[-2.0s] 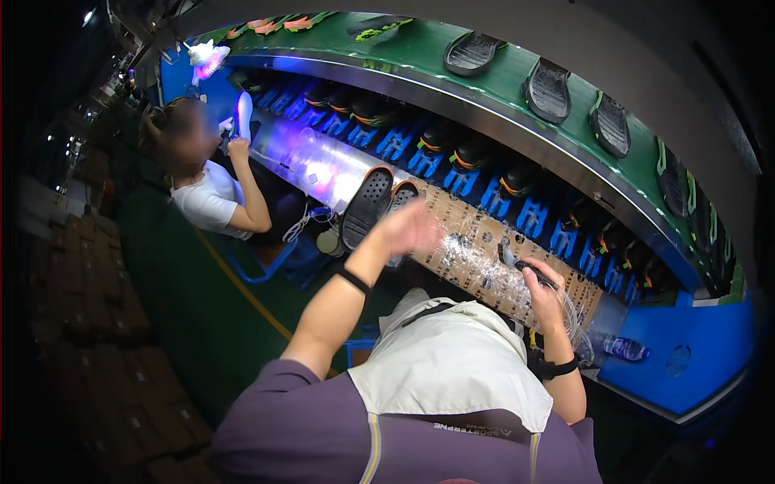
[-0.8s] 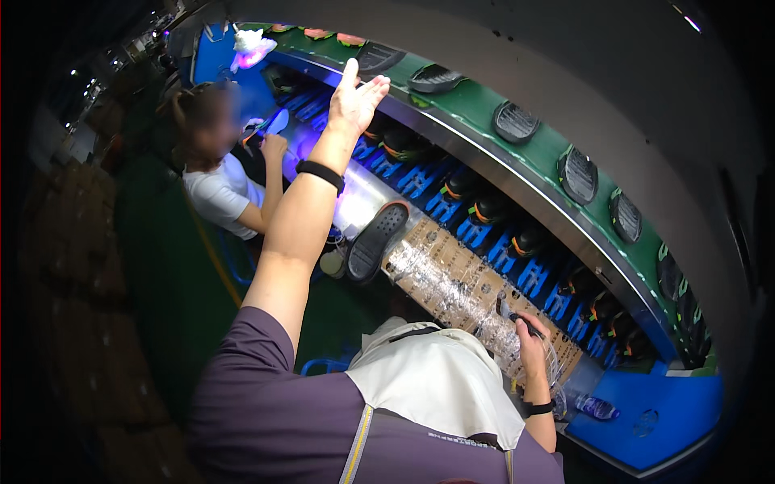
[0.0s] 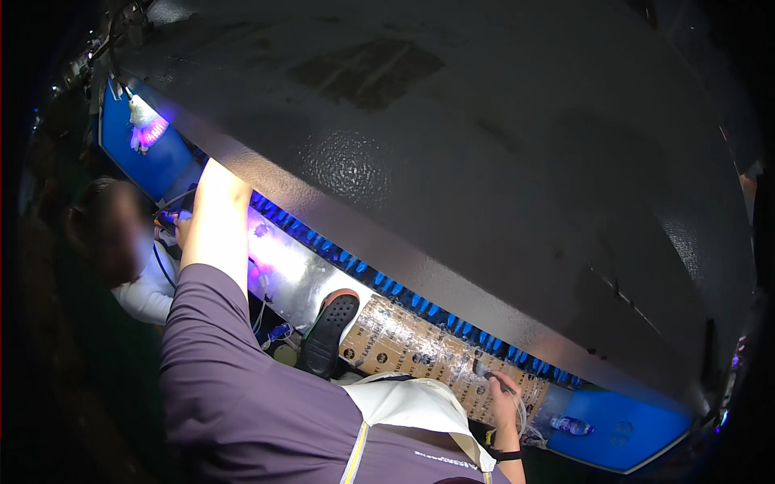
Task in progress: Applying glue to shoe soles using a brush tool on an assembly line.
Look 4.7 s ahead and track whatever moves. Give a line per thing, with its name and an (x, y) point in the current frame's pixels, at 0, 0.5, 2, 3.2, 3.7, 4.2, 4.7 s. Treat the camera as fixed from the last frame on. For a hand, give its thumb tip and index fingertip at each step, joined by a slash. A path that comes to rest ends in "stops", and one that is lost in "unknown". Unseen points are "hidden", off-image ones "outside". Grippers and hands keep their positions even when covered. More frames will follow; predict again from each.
glue brush with tube: (490, 376) (491, 374) (496, 371) (491, 365) (513, 397) (502, 384) (494, 393)
black sole with orange-green trim: hidden hidden (282, 157) (462, 378) (454, 368) (455, 384) (436, 360)
left hand: (265, 105)/(256, 109) (307, 99)/(297, 100) (294, 182)/(283, 169) (431, 354)/(471, 340) (414, 348)/(463, 336) (425, 361)/(462, 345) (399, 344)/(443, 322)
right hand: (493, 380)/(492, 375) (495, 379)/(495, 372) (497, 375)/(495, 368) (488, 372)/(485, 360) (503, 405)/(501, 391) (491, 394)/(489, 377) (483, 403)/(487, 391)

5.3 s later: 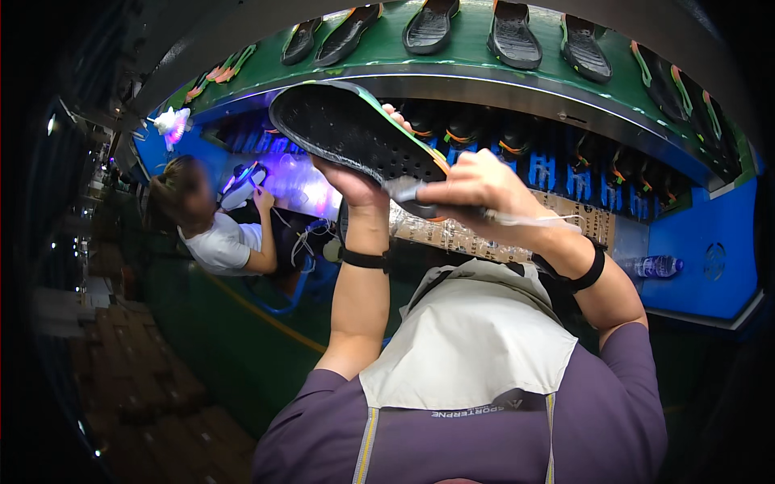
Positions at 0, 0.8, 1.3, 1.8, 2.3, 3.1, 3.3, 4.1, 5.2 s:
glue brush with tube: (434, 197) (455, 173) (459, 176) (453, 199) (491, 181) (438, 129) (425, 177) (395, 130) (393, 184)
black sole with orange-green trim: (357, 143) (422, 100) (474, 118) (458, 130) (413, 221) (432, 179) (420, 170) (401, 170) (368, 144)
left hand: (307, 145)/(372, 102) (347, 71)/(420, 56) (478, 61)/(492, 98) (459, 78)/(468, 116) (378, 221)/(418, 225) (403, 195)/(448, 181) (392, 192)/(425, 173) (374, 191)/(414, 167) (354, 180)/(391, 157)
right hand: (443, 216)/(423, 199) (461, 189)/(445, 171) (468, 192)/(446, 174) (458, 207)/(435, 195) (485, 185)/(483, 182) (427, 130)/(429, 124) (418, 182)/(417, 172) (392, 140)/(382, 118) (398, 202)/(380, 185)

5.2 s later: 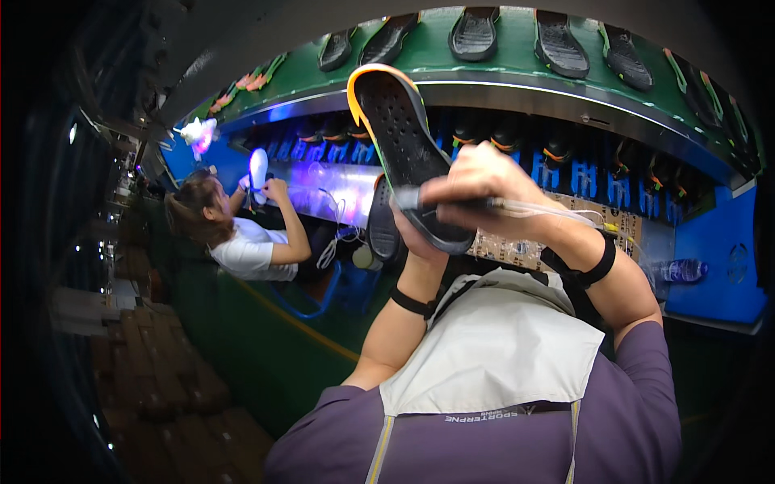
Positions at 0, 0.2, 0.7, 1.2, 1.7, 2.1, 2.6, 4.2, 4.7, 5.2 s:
glue brush with tube: (442, 201) (447, 247) (454, 257) (457, 232) (472, 214) (478, 228) (509, 128) (478, 149) (480, 195) (493, 192)
black sole with orange-green trim: (408, 155) (396, 153) (375, 151) (399, 139) (481, 150) (472, 156) (454, 164) (443, 196) (407, 177) (402, 189)
left hand: (393, 193)/(433, 169) (379, 186)/(428, 154) (347, 182)/(419, 147) (347, 164)/(432, 140) (425, 137)/(457, 141) (427, 137)/(458, 145) (411, 166)/(450, 158) (406, 201)/(459, 194) (407, 207)/(415, 178) (381, 210)/(407, 192)
right hand: (447, 220)/(428, 202) (453, 260)/(432, 256) (463, 271)/(435, 261) (475, 245)/(447, 233) (486, 230)/(460, 214) (483, 236)/(462, 223) (507, 135)/(501, 117) (477, 158)/(471, 141) (472, 192)/(470, 190) (493, 194)/(490, 189)

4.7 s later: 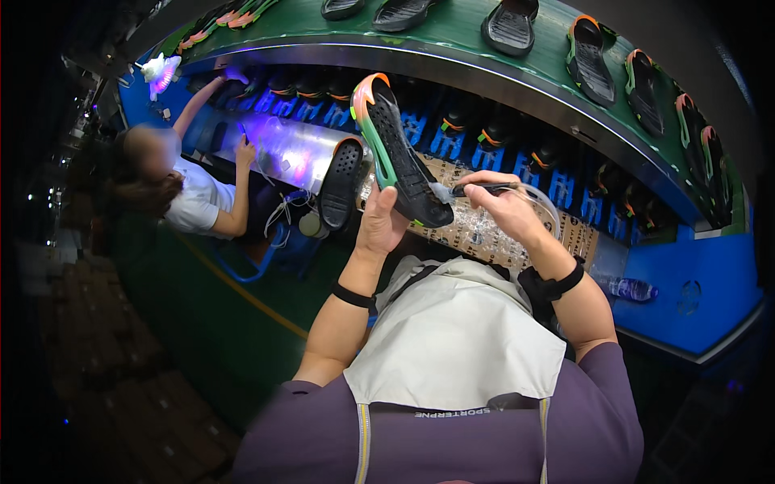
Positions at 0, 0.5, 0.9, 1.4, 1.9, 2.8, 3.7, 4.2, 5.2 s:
glue brush with tube: (475, 190) (485, 189) (523, 208) (513, 192) (490, 168) (497, 169) (471, 160) (429, 114) (428, 107)
black sole with orange-green trim: (400, 154) (385, 165) (328, 99) (269, 28) hidden hidden (300, 11) stops
black sole with orange-green trim: hidden hidden hidden hidden hidden (268, 52) (378, 158) (430, 169) (414, 161)
left hand: (393, 188)/(403, 156) (356, 185)/(387, 168) (276, 113)/(346, 90) (281, 35)/(256, 41) (294, 21)/(282, 15) (265, 29)/(250, 31) (352, 154)/(381, 139) (380, 147)/(428, 134) (361, 137)/(423, 126)
right hand: (469, 187)/(463, 182) (486, 191)/(482, 185) (522, 208)/(517, 202) (512, 195)/(510, 189) (491, 171)/(491, 164) (499, 173)/(499, 165) (476, 162)/(469, 153) (429, 118)/(423, 111) (430, 129)/(419, 114)

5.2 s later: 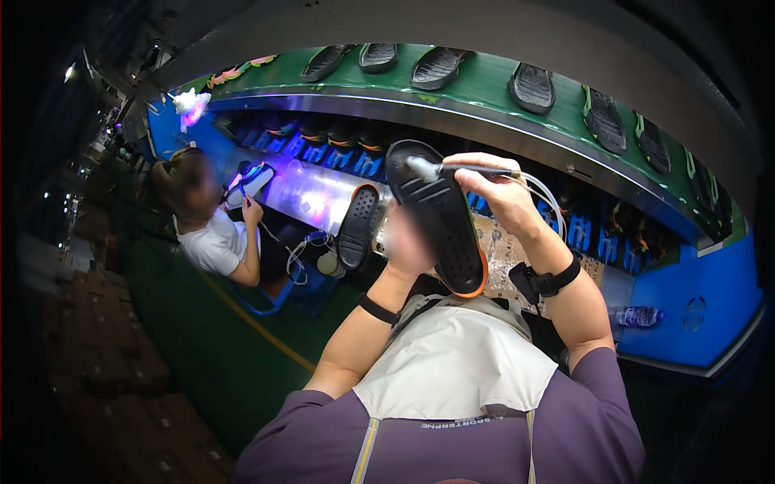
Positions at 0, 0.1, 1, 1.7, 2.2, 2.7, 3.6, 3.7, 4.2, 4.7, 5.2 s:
glue brush with tube: (451, 169) (448, 191) (436, 257) (455, 212) (465, 235) (428, 241) (451, 230) (450, 220) (470, 214) (461, 222) (430, 177)
black sole with orange-green trim: (437, 218) (442, 220) (367, 171) (434, 137) (459, 155) (374, 162) (467, 168) (471, 168) (400, 178) (414, 256) (421, 222)
left hand: (388, 195)/(446, 184) (388, 197)/(442, 184) (322, 165)/(389, 141) (371, 103)/(434, 102) (425, 105)/(465, 118) (335, 153)/(396, 137) (459, 121)/(475, 149) (468, 123)/(477, 156) (357, 159)/(394, 148) (384, 257)/(424, 260) (391, 231)/(433, 221)
right hand: (453, 190)/(442, 176) (449, 204)/(439, 185) (437, 266)/(418, 249) (460, 231)/(439, 211) (463, 242)/(451, 228) (426, 250)/(416, 231) (450, 235)/(435, 222) (452, 233)/(436, 219) (469, 227)/(461, 216) (459, 223)/(456, 221) (418, 181)/(421, 176)

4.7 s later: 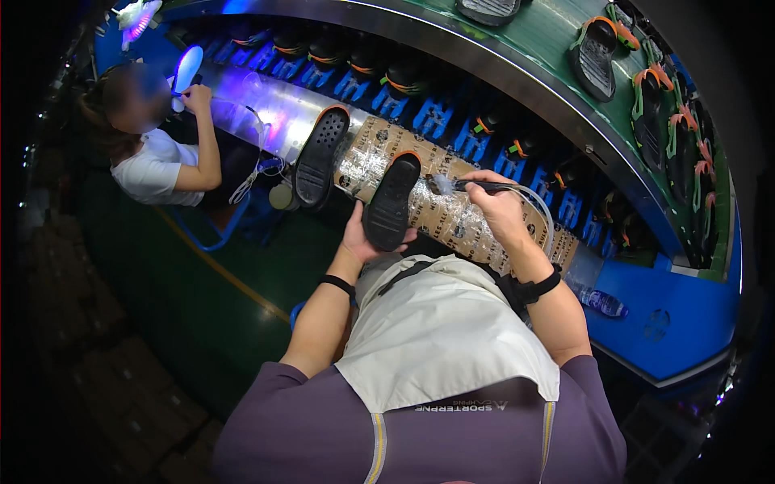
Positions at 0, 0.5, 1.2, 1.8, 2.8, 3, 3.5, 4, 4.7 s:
glue brush with tube: (470, 185) (449, 125) (459, 120) (426, 140) (400, 199) (404, 191) (421, 239) (439, 240) (471, 189)
black sole with orange-green trim: (391, 202) (415, 171) (413, 150) (404, 141) (357, 86) (349, 81) (386, 85) (458, 117) (441, 121)
left hand: (355, 199)/(404, 208) (376, 177)/(430, 173) (372, 161)/(435, 152) (356, 152)/(419, 136) (303, 127)/(391, 99) (290, 118)/(400, 99) (308, 83)/(419, 91) (395, 80)/(433, 91) (394, 84)/(427, 102)
right hand: (468, 187)/(463, 182) (434, 128)/(436, 121) (453, 128)/(455, 103) (414, 153)/(406, 126) (405, 216)/(381, 198) (416, 219)/(394, 189) (437, 257)/(410, 235) (448, 250)/(422, 233) (475, 205)/(453, 184)

